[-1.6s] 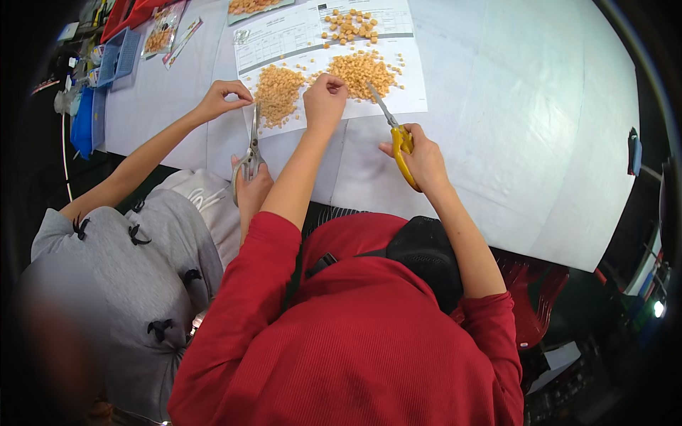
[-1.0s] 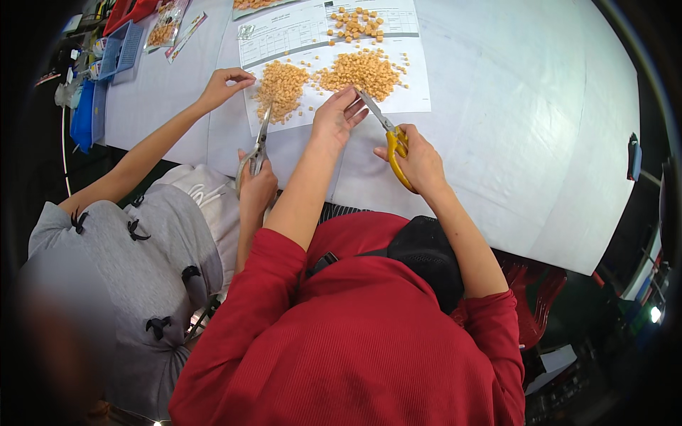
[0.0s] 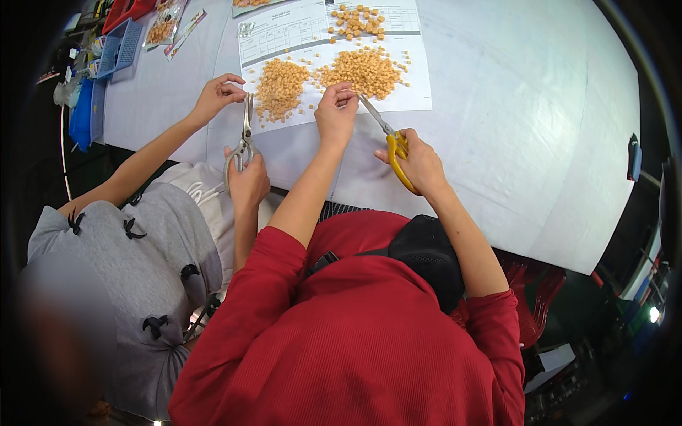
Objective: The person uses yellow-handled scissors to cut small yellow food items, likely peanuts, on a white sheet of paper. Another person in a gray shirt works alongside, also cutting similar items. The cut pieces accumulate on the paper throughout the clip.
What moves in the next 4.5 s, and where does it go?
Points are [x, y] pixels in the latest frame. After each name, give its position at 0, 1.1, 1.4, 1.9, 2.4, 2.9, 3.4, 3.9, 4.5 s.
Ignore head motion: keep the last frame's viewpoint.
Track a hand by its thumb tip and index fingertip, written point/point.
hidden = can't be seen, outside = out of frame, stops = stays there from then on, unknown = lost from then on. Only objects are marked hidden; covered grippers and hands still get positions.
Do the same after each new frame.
yellow-handled scissors: [392, 138] [400, 136] [396, 133] [416, 98] [426, 97] [437, 96] [415, 111] [437, 115] [419, 121]
small yellow food piece: hidden hidden hidden hidden hidden [383, 19] [376, 61] [377, 68] [379, 75]
left hand: [356, 97]/[349, 86] [358, 82]/[361, 82] [359, 84]/[358, 80] [363, 38]/[360, 37] [378, 11]/[371, 9] [381, 22]/[378, 20] [374, 64]/[374, 60] [374, 82]/[370, 79] [373, 75]/[373, 72]
right hand: [376, 153]/[402, 139] [380, 151]/[408, 135] [376, 147]/[404, 133] [400, 109]/[421, 106] unknown

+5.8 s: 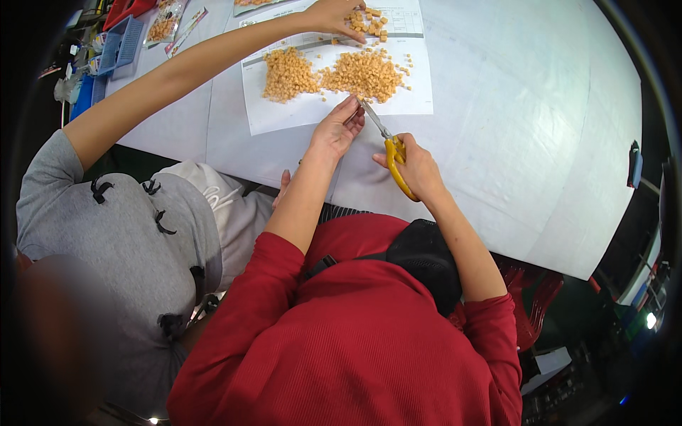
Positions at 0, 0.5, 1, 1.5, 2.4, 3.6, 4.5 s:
yellow-handled scissors: [390, 142] [389, 142] [393, 143] [386, 149] [388, 144] [411, 125] [404, 130]
right hand: [373, 157]/[399, 143] [372, 156]/[399, 146] [377, 158]/[402, 149] [369, 162]/[396, 150] [370, 159]/[398, 149] [391, 136]/[417, 129] [386, 146]/[413, 134]

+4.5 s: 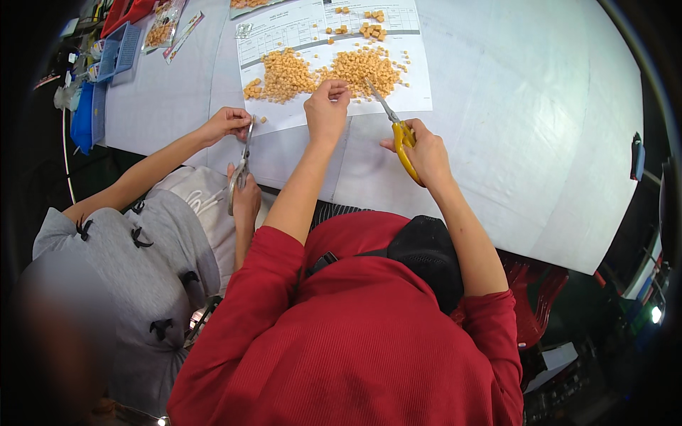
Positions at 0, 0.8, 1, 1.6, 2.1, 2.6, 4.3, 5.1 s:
yellow-handled scissors: [397, 127] [387, 142] [386, 144] [376, 147] [381, 142] [382, 146] [386, 133] [394, 103]
left hand: [350, 91]/[344, 85] [342, 95]/[343, 91] [340, 99]/[342, 95] [339, 109]/[342, 106] [338, 103]/[338, 100] [343, 103]/[341, 96] [343, 86]/[343, 81] [331, 39]/[332, 37]
right hand: [379, 143]/[407, 130] [370, 159]/[397, 142] [369, 163]/[397, 142] [360, 163]/[388, 147] [363, 158]/[390, 143] [365, 163]/[393, 144] [365, 153]/[396, 134] [375, 119]/[401, 105]

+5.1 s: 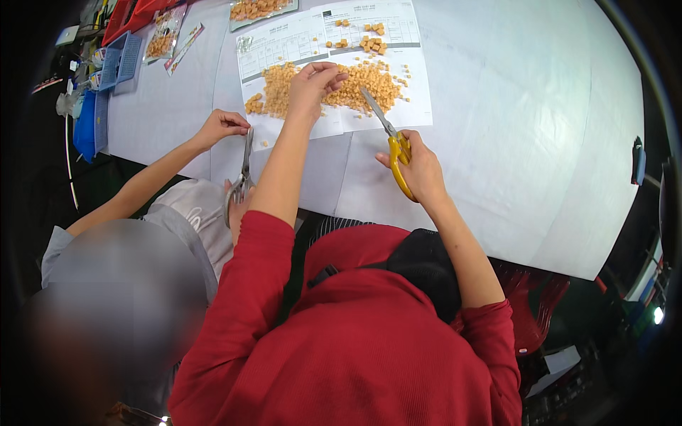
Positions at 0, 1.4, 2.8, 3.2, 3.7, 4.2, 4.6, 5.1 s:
yellow-handled scissors: [394, 140] [384, 175] [382, 166] [385, 167] [377, 173] [381, 166] [378, 174] [375, 179]
left hand: [331, 69]/[332, 66] [341, 138]/[344, 128] [346, 132]/[343, 130] [343, 130]/[343, 126] [340, 138]/[340, 131] [345, 130]/[345, 129] [339, 135]/[341, 131] [339, 141]/[340, 136]
right hand: [375, 157]/[402, 139] [369, 195]/[393, 171] [368, 180]/[391, 168] [370, 182]/[393, 167] [363, 189]/[387, 173] [366, 181]/[390, 169] [365, 190]/[389, 173] [360, 196]/[386, 178]

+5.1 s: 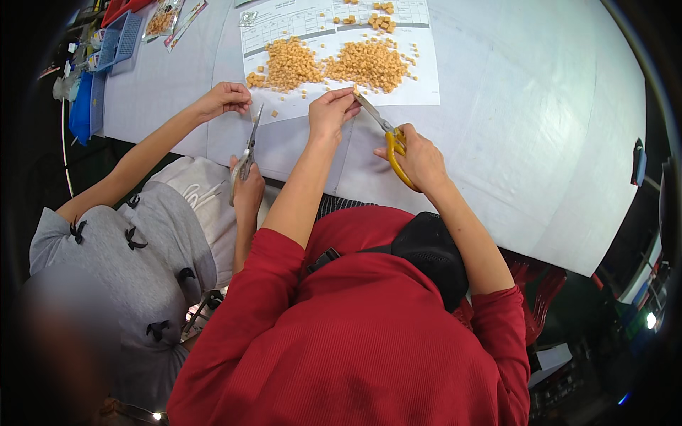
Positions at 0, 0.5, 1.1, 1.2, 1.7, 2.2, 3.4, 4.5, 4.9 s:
yellow-handled scissors: [391, 134] [404, 133] [409, 127] [408, 126] [394, 130] [391, 129] [420, 108] [407, 122] [419, 114]
left hand: [351, 95]/[352, 90] [344, 92]/[344, 85] [363, 79]/[364, 79] [360, 76]/[364, 78] [355, 87]/[360, 87] [355, 92]/[360, 92] [367, 81]/[364, 76] [357, 74]/[354, 70] [364, 83]/[358, 80]
right hand: [375, 151]/[402, 135] [385, 145]/[410, 137] [392, 140]/[416, 130] [389, 140]/[415, 127] [376, 147]/[406, 127] [375, 145]/[401, 131] [399, 120]/[426, 114] [389, 138]/[417, 123] [401, 128]/[427, 118]

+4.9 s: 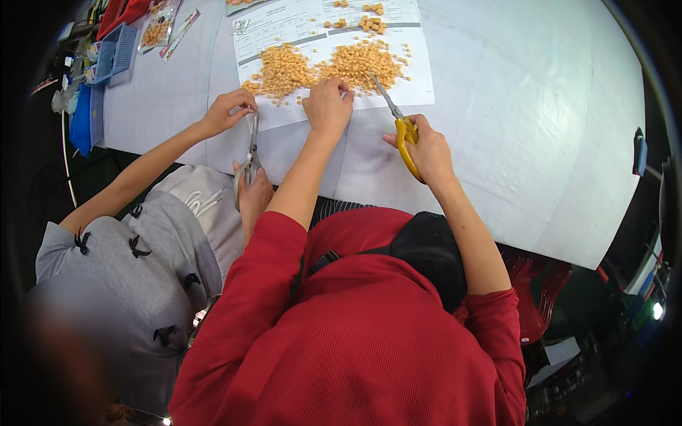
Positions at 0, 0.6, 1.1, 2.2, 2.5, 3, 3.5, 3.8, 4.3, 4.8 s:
yellow-handled scissors: [401, 121] [390, 137] [392, 133] [386, 135] [393, 103] [406, 61] [410, 80] [422, 72] [389, 103] [385, 125]
small yellow food piece: hidden hidden hidden hidden hidden hidden hidden hidden [349, 54] [346, 81]
left hand: [348, 93]/[341, 90] [345, 93]/[341, 83] [350, 90]/[346, 80] [342, 89]/[341, 82] [330, 42]/[327, 38] outside outside outside [342, 59]/[346, 52] [338, 84]/[342, 77]
right hand: [382, 138]/[411, 125] [371, 156]/[400, 138] [374, 151]/[402, 134] [368, 153]/[396, 134] [373, 119]/[402, 105] [389, 72]/[416, 67] [392, 91]/[419, 85] [407, 84]/[430, 78] [372, 120]/[398, 101] [368, 144]/[395, 122]

